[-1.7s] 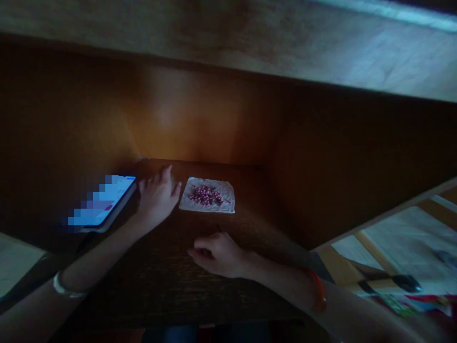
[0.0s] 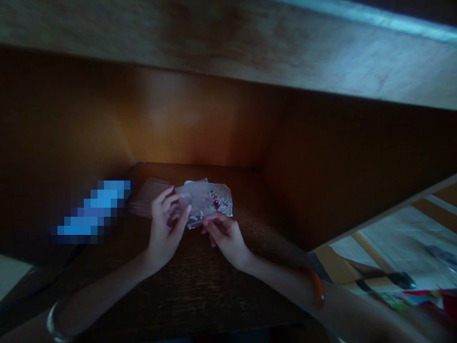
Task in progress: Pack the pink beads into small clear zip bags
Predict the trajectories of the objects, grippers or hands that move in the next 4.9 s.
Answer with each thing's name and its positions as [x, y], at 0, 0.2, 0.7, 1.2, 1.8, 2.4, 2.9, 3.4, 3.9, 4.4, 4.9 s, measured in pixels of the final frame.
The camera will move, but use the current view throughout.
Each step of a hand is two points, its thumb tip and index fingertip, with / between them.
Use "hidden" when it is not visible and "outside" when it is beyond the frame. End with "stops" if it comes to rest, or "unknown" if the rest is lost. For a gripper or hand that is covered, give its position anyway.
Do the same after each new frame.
small clear zip bag: [194, 202] [209, 202] [212, 220] [207, 224] [207, 225] [212, 219] [206, 220] [200, 215] [209, 219] [203, 225] [199, 209]
left hand: [188, 209]/[176, 189] [198, 221]/[200, 207] [204, 233]/[209, 232] [202, 231]/[204, 236] [202, 230]/[201, 239] [196, 225]/[196, 230] [195, 225]/[196, 230] [202, 231]/[202, 234] [201, 235]/[213, 215] [206, 236]/[210, 210] [203, 221]/[201, 203]
right hand: [204, 221]/[202, 226] [209, 218]/[209, 226] [209, 223]/[213, 234] [207, 227]/[208, 238] [207, 225]/[208, 238] [206, 233]/[205, 235] [213, 227]/[214, 232] [211, 226]/[203, 221] [207, 228]/[201, 215] [209, 226]/[200, 219] [222, 211]/[214, 205]

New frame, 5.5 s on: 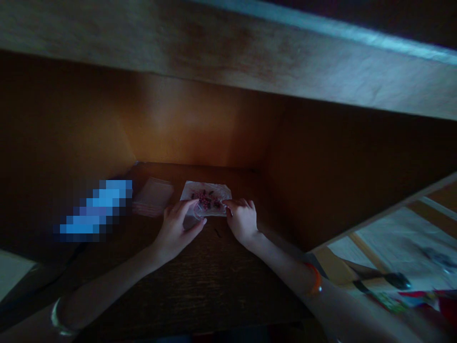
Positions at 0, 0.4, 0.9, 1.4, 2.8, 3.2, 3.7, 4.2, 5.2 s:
small clear zip bag: [197, 211] [200, 217] [196, 209] [194, 206] [191, 209] [189, 208] [181, 204] stops
left hand: [202, 220]/[201, 203] [206, 226]/[205, 206] [203, 217]/[200, 201] [199, 213]/[197, 198] [199, 215]/[194, 208] [197, 211]/[190, 204] [191, 205]/[182, 193] [190, 207]/[183, 193] [187, 204]/[179, 190]
right hand: [229, 208]/[221, 205] [212, 216]/[207, 209] [209, 183]/[207, 183] [206, 181]/[204, 181] [192, 185]/[191, 186] [188, 197]/[187, 200] [190, 201]/[191, 202] [191, 185]/[191, 184] [189, 203]/[185, 203]

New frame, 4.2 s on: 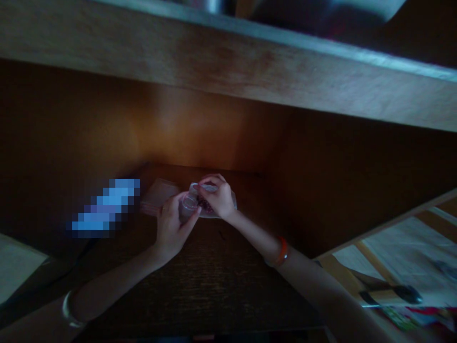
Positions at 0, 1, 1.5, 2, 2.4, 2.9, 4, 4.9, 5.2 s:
small clear zip bag: [188, 206] [185, 205] [186, 206] [186, 205] [189, 205] [187, 204] [190, 205] [209, 203] [212, 211]
left hand: [197, 208]/[190, 195] [193, 205]/[186, 192] [195, 206]/[190, 194] [195, 206]/[188, 192] [197, 207]/[191, 191] [195, 205]/[189, 191] [199, 209]/[192, 191] [198, 205]/[196, 200] [201, 208]/[202, 207]
right hand: [198, 187]/[198, 186] [195, 205]/[191, 205] [192, 190]/[190, 190] [197, 204]/[193, 203] [204, 181]/[202, 179] [200, 186]/[196, 186] [198, 191]/[194, 185] [223, 208]/[216, 204] [220, 212]/[212, 210]

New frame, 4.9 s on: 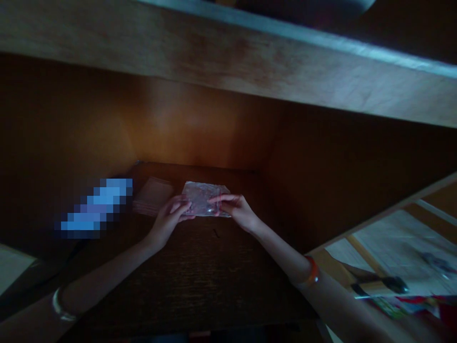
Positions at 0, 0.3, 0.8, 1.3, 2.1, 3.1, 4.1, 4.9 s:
small clear zip bag: [203, 201] [205, 209] [204, 209] [208, 212] [206, 202] [205, 199] [203, 215] [203, 225]
left hand: [191, 203]/[189, 198] [194, 206]/[195, 205] [192, 204]/[191, 202] [197, 209]/[198, 206] [194, 207]/[190, 202] [195, 209]/[190, 208] [200, 211]/[200, 211] [197, 207]/[195, 209]
right hand: [216, 206]/[209, 202] [213, 210]/[205, 208] [209, 214]/[202, 203] [208, 214]/[202, 207] [216, 203]/[213, 201] [222, 195]/[215, 194] [214, 202]/[213, 199] [212, 208]/[210, 208]

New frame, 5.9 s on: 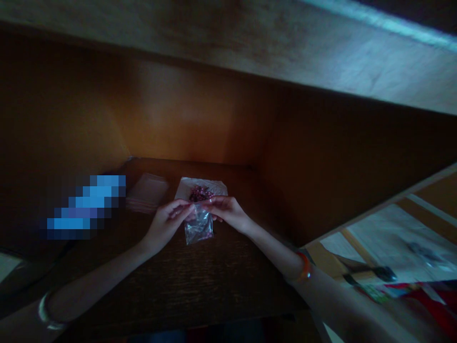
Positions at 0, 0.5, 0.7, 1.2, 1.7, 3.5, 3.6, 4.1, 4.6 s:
small clear zip bag: [199, 224] [199, 226] [200, 228] [201, 232] [200, 227] [240, 196] [241, 197] [246, 199] [246, 199]
small clear zip bag: hidden hidden hidden hidden hidden hidden hidden [150, 201] [186, 198]
left hand: [195, 208]/[195, 212] [195, 211]/[196, 213] [196, 211]/[198, 213] [198, 215]/[200, 218] [196, 210]/[198, 214] [191, 190]/[199, 184] [170, 189]/[179, 178] [160, 190]/[169, 183] [178, 182]/[183, 176]
right hand: [204, 208]/[203, 208] [203, 210]/[202, 212] [202, 210]/[202, 210] [200, 213]/[200, 213] [204, 207]/[203, 210] [236, 196]/[231, 190] [228, 200]/[222, 196] [207, 214]/[201, 211] [195, 225]/[192, 212]

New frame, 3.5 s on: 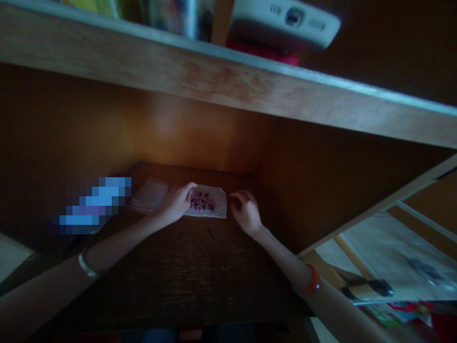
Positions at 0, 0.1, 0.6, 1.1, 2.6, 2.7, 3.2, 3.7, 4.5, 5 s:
small clear zip bag: hidden hidden [153, 203] [187, 201] [206, 214] [205, 215] [205, 222] [201, 224] [204, 217] [204, 217]
left hand: [192, 194]/[200, 189] [173, 192]/[182, 183] [163, 193]/[172, 187] [180, 185]/[185, 181] [201, 225]/[203, 227] [201, 225]/[204, 227] [199, 227]/[199, 233] [196, 225]/[197, 233] [199, 230]/[203, 228] [198, 226]/[203, 227]
right hand: [235, 202]/[230, 196] [226, 205]/[221, 201] [206, 217]/[200, 214] [194, 226]/[192, 214] [204, 219]/[205, 226] [203, 220]/[205, 228] [206, 225]/[206, 235] [206, 227]/[205, 235] [205, 226]/[204, 233] [206, 225]/[203, 231]

